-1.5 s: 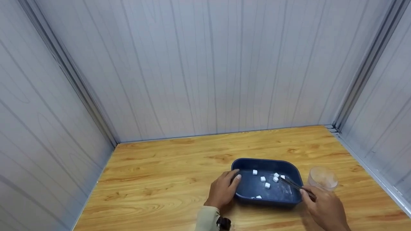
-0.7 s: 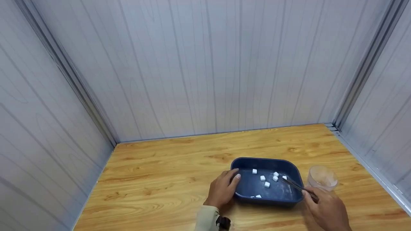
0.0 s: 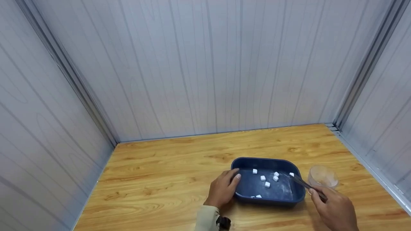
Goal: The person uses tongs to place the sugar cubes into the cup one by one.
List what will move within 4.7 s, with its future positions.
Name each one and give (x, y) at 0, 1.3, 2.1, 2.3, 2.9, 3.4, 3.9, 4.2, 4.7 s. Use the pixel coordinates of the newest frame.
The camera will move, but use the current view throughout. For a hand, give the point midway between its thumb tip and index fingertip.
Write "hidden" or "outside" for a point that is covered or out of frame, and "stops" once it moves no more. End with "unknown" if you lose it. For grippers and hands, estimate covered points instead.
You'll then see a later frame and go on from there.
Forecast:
metal tongs: (306, 185) (323, 183) (331, 183) (332, 184) (332, 184) (331, 185) (331, 184) (331, 182) (328, 181)
white sugar cube: (292, 175) (308, 170) (316, 171) (318, 172) (318, 174) (318, 176) hidden hidden hidden
right hand: (309, 188) (328, 186) (336, 187) (337, 187) (335, 188) (335, 188) (335, 188) (335, 187) (333, 185)

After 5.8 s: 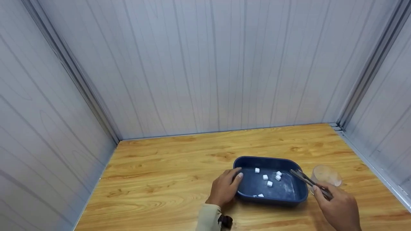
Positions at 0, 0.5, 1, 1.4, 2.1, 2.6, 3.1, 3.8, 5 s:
metal tongs: (310, 182) (302, 182) (297, 183) (295, 183) (294, 184) (291, 183) stops
right hand: (313, 185) (304, 185) (299, 186) (296, 185) (295, 185) (293, 184) stops

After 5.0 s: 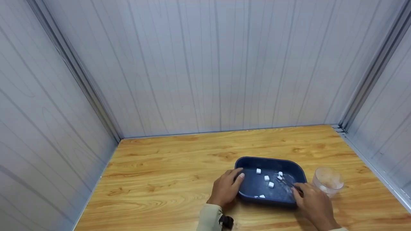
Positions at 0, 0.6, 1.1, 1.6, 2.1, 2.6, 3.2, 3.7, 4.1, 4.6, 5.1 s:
metal tongs: (291, 185) (290, 185) (290, 185) (291, 184) (291, 184) (292, 184) (293, 184) (295, 183) (296, 183) (299, 183) (302, 182)
white sugar cube: (279, 178) (280, 179) (279, 179) (279, 178) (279, 178) (280, 178) (281, 176) (282, 175) (283, 175) (285, 174) (288, 173)
right hand: (292, 186) (291, 186) (292, 186) (292, 186) (293, 186) (294, 186) (295, 185) (297, 185) (299, 185) (301, 185) (303, 185)

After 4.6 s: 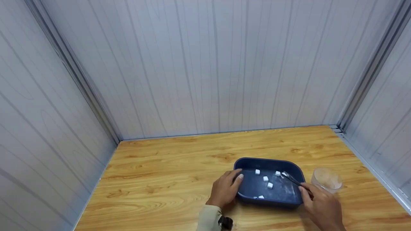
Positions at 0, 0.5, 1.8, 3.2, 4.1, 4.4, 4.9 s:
metal tongs: (297, 183) (300, 183) (309, 182) (322, 182) (330, 182) (334, 183) (337, 186)
white sugar cube: (284, 175) (286, 174) (295, 172) (306, 169) (315, 169) (320, 171) (322, 175)
right hand: (300, 185) (302, 185) (311, 184) (323, 184) (333, 186) (338, 187) (340, 189)

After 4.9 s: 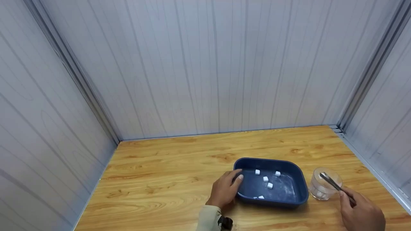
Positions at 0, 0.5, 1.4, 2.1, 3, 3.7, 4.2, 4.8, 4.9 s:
metal tongs: (336, 186) (336, 185) (335, 182) (327, 181) (310, 181) (301, 182) (297, 184) (292, 186) (291, 187)
right hand: (340, 189) (339, 188) (339, 187) (329, 183) (312, 183) (304, 184) (299, 187) (294, 188) (294, 189)

